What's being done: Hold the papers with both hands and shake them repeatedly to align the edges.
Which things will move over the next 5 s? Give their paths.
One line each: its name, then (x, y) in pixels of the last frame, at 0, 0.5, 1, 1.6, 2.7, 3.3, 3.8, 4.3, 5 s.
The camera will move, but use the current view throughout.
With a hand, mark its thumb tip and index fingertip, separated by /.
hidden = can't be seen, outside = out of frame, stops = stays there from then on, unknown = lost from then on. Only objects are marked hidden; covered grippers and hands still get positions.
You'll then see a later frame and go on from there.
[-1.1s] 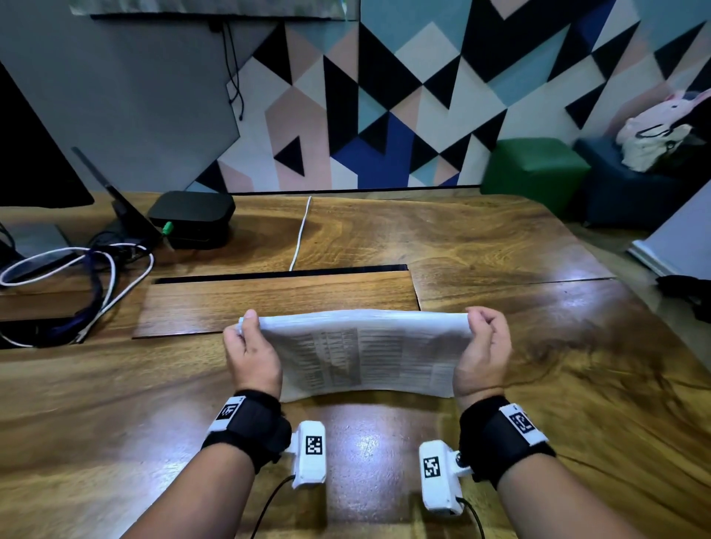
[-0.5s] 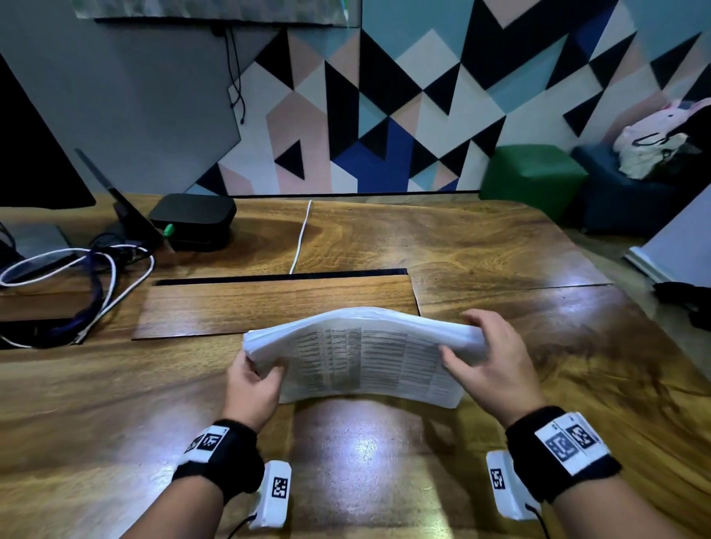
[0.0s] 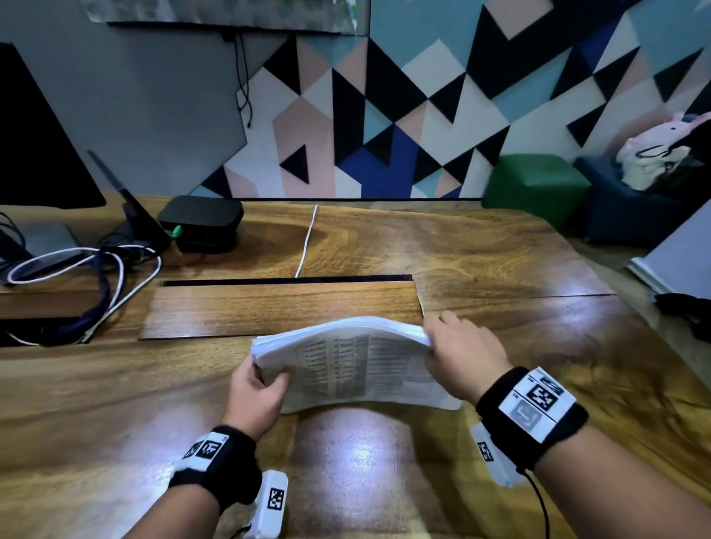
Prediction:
stack of printed white papers: (355, 363) (366, 367) (367, 337) (372, 364) (389, 322) (406, 354) (387, 323) (385, 355) (383, 361)
left hand: (291, 371)/(286, 353) (292, 364)/(288, 347) (287, 359)/(278, 342) (291, 391)/(279, 375) (308, 325)/(309, 289) (360, 395)/(355, 378) (337, 343)/(333, 327) (335, 371)/(331, 353) (317, 356)/(323, 345)
right hand: (431, 342)/(428, 332) (437, 345)/(439, 336) (448, 356)/(443, 354) (442, 399)/(444, 391) (438, 312)/(427, 306) (435, 350)/(433, 368) (436, 323)/(432, 311) (425, 374)/(426, 360) (442, 353)/(440, 343)

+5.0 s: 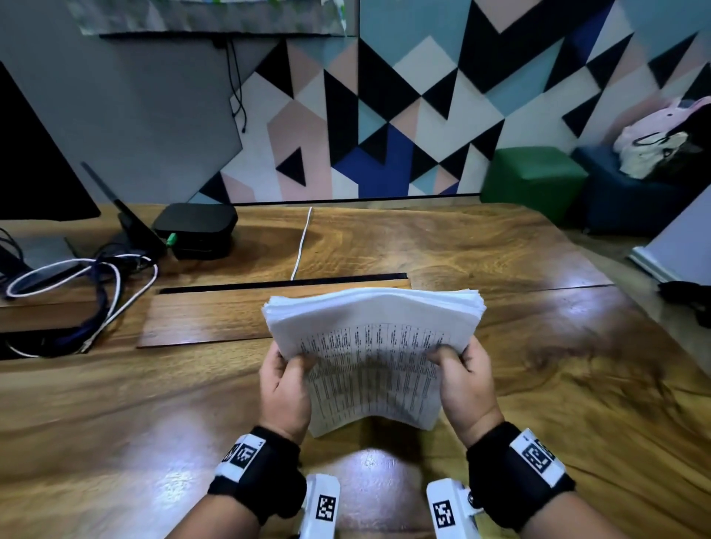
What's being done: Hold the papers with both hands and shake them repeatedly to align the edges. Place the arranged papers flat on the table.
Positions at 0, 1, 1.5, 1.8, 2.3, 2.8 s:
stack of printed white papers: (373, 359) (362, 332) (367, 437) (368, 446) stops
left hand: (308, 357)/(313, 345) (307, 351)/(312, 346) (316, 437)/(319, 448) (296, 449)/(298, 465) (299, 496)/(301, 497) (305, 412)/(307, 422)
right hand: (433, 349)/(429, 339) (417, 347)/(413, 339) (414, 424)/(414, 427) (420, 432)/(421, 435) (443, 477)/(442, 493) (426, 404)/(425, 416)

